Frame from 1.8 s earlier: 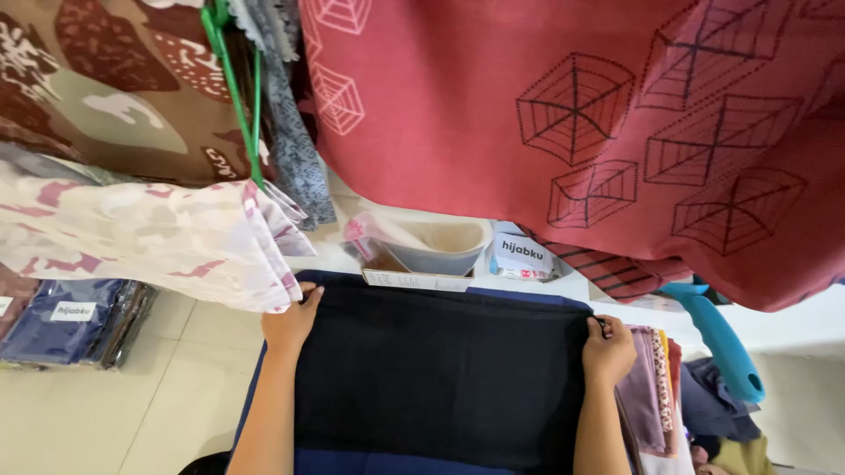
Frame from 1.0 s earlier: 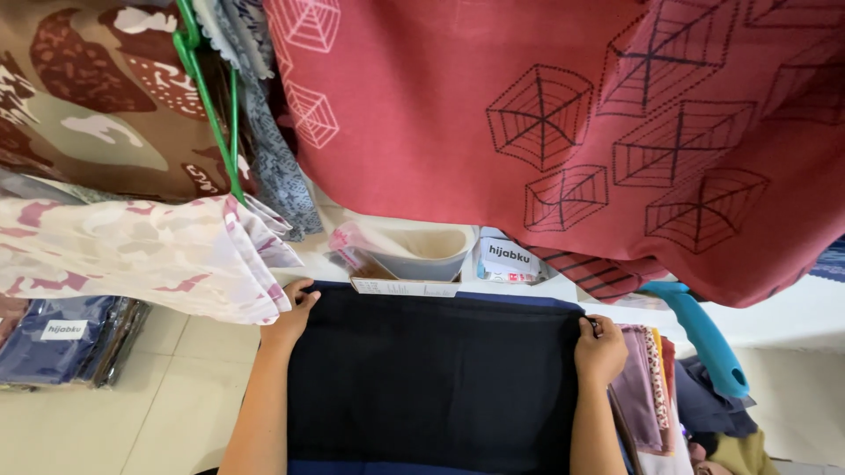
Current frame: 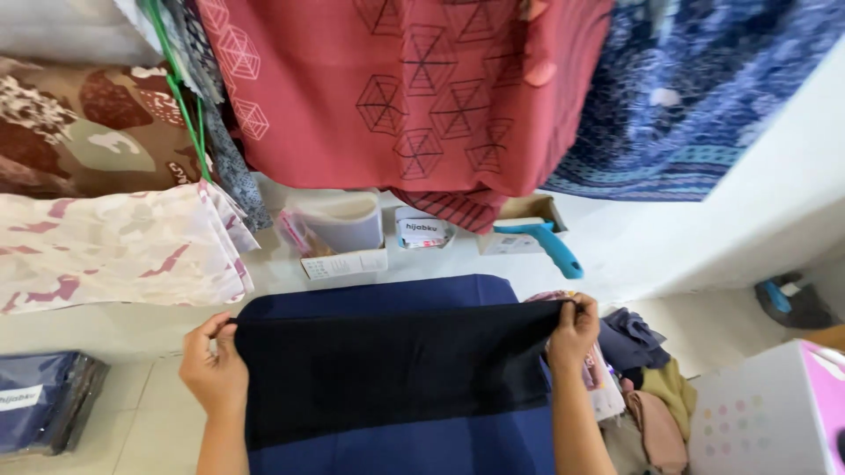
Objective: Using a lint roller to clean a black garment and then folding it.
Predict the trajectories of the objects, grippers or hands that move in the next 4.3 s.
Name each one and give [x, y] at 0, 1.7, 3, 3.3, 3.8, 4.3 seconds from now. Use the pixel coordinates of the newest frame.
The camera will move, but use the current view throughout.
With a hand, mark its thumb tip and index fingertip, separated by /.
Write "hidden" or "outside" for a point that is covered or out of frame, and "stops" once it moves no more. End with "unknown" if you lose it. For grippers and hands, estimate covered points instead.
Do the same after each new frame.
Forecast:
black fabric garment: [396, 369] [430, 300] [382, 386] [381, 368] [391, 376] [388, 393]
right hand: [567, 306]/[569, 300] outside [501, 283]/[502, 283] [488, 287]/[493, 284] [432, 321]/[437, 291] [454, 322]/[466, 300]

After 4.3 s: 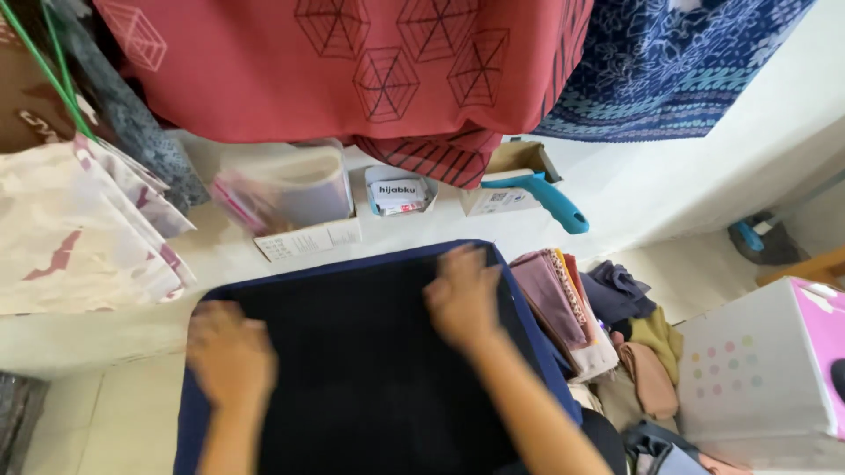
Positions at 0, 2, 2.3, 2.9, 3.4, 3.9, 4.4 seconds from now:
blue-handled lint roller: [539, 191] [539, 191] [539, 191] [358, 426] [235, 415] [231, 386] [228, 359]
left hand: [260, 322]/[227, 302] [217, 466]/[201, 440] unknown
right hand: [436, 283]/[446, 258] [533, 381]/[547, 354] [541, 187]/[566, 158] [397, 440]/[382, 409] [273, 429]/[251, 404] unknown

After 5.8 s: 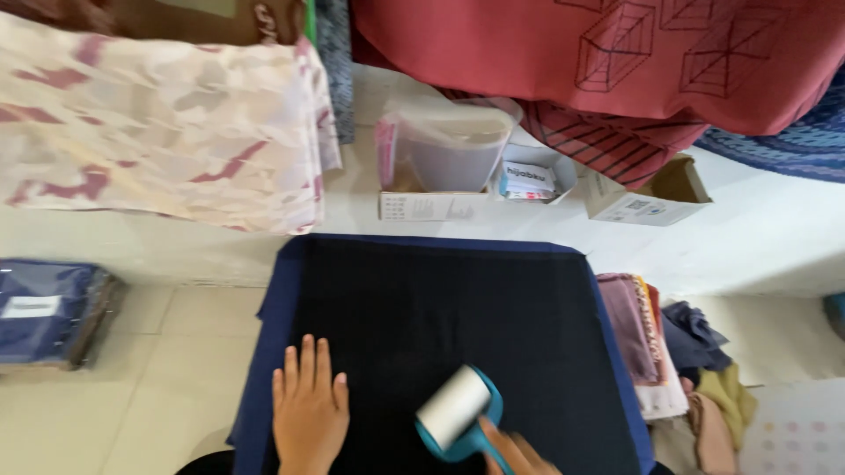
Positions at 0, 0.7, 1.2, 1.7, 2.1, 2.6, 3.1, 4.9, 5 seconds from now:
blue-handled lint roller: [467, 420] [369, 264] [535, 462] [419, 272] [529, 382] [524, 346] [530, 332] [578, 303] [569, 270]
left hand: [341, 380]/[320, 343] [338, 379]/[316, 345] [338, 377]/[318, 339] [336, 377]/[314, 341] [339, 378]/[320, 340] [336, 378]/[317, 341] [337, 376]/[317, 340] [322, 365]/[305, 336] [324, 366]/[308, 338]
right hand: [474, 439]/[469, 399] [382, 289]/[384, 262] outside/[549, 470] [435, 297]/[437, 273] [547, 419]/[545, 382] [536, 379]/[541, 347] [544, 360]/[545, 331] [586, 329]/[595, 307] [575, 295]/[584, 276]

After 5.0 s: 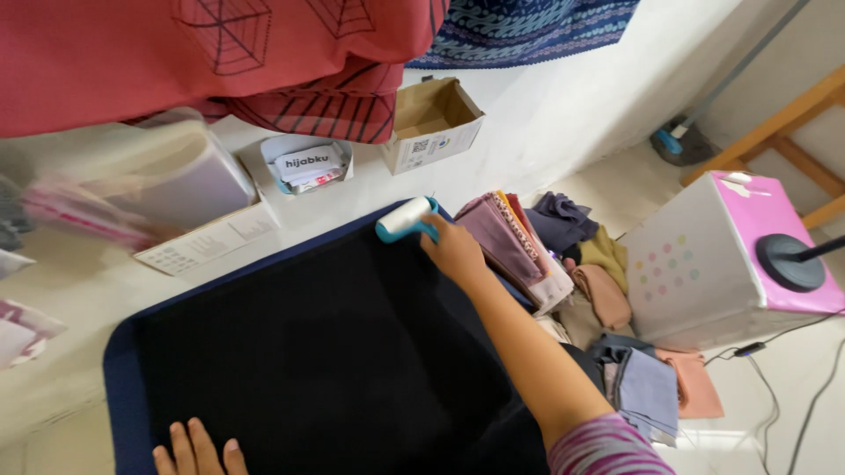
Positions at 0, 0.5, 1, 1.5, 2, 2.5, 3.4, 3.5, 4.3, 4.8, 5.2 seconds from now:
black fabric garment: [330, 363] [330, 363] [330, 363] [330, 363] [330, 363] [318, 342] [346, 420] [349, 437] [370, 450] [362, 449] [363, 434]
blue-handled lint roller: [413, 222] [503, 313] [547, 192] [449, 121] [449, 129] stops
right hand: [427, 241]/[428, 220] [523, 339]/[520, 309] [571, 212]/[557, 181] [467, 107]/[452, 108] [440, 228]/[446, 214] [425, 224]/[431, 219] [487, 245]/[483, 232] [516, 279]/[510, 269] [570, 395]/[559, 394] [504, 314]/[496, 296] [473, 305]/[470, 297]

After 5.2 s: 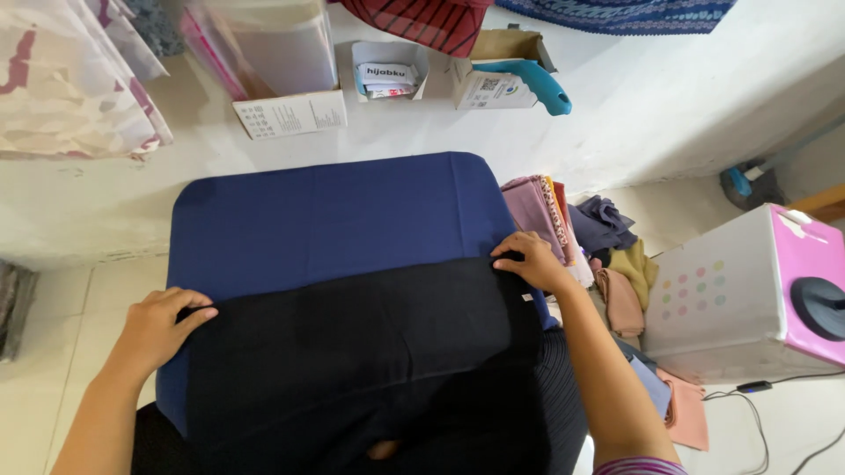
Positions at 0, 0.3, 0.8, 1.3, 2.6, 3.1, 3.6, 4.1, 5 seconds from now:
black fabric garment: [363, 350] [358, 350] [347, 314] [344, 273] [346, 301] [350, 298] [343, 301] [343, 292] [345, 282]
left hand: [212, 315]/[207, 309] [184, 309]/[181, 306] outside outside [195, 230]/[180, 236] [187, 317]/[165, 344] [192, 317]/[185, 343] [187, 265]/[165, 261] [194, 232]/[193, 225]
right hand: [495, 266]/[495, 258] [512, 256]/[511, 256] [653, 191]/[641, 201] [784, 154]/[750, 172] [462, 183]/[471, 188] [515, 236]/[517, 244] [497, 253]/[501, 257] [486, 198]/[490, 192] [466, 195]/[478, 192]

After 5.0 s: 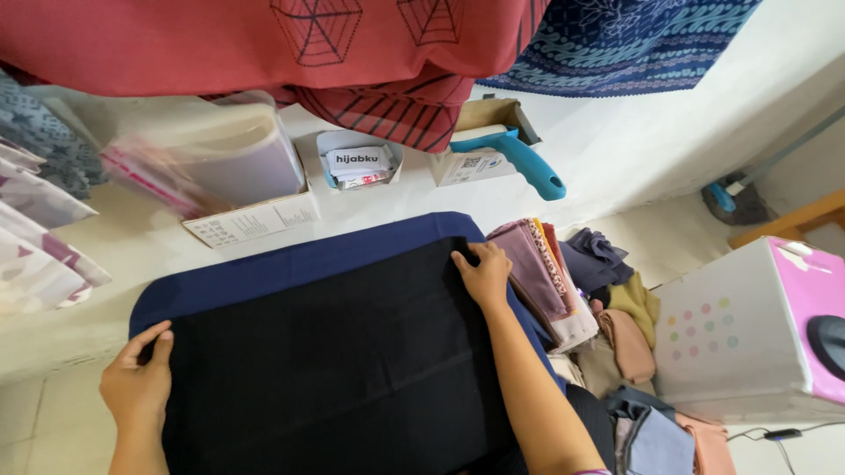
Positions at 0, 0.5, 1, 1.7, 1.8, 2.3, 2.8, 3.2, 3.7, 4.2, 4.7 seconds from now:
blue-handled lint roller: [515, 152] [515, 152] [515, 152] [515, 152] [515, 152] [515, 152] [515, 152] [515, 152] [498, 132] [378, 323] [264, 356]
left hand: [165, 337]/[163, 328] [149, 320]/[139, 312] [155, 312]/[131, 325] [311, 327]/[304, 299] [289, 334]/[281, 302] [207, 343]/[165, 327] [242, 388]/[224, 355] [158, 424]/[122, 400] [214, 410]/[184, 381] [201, 415]/[169, 392] [198, 415]/[167, 391]
right hand: [455, 255]/[467, 250] [460, 234]/[462, 240] [456, 231]/[464, 236] [337, 319]/[322, 289] [363, 304]/[356, 270] [427, 275]/[444, 242] [423, 314]/[431, 275] [510, 268]/[513, 248] [510, 132]/[527, 132] [400, 312]/[423, 316] [269, 331]/[319, 340]

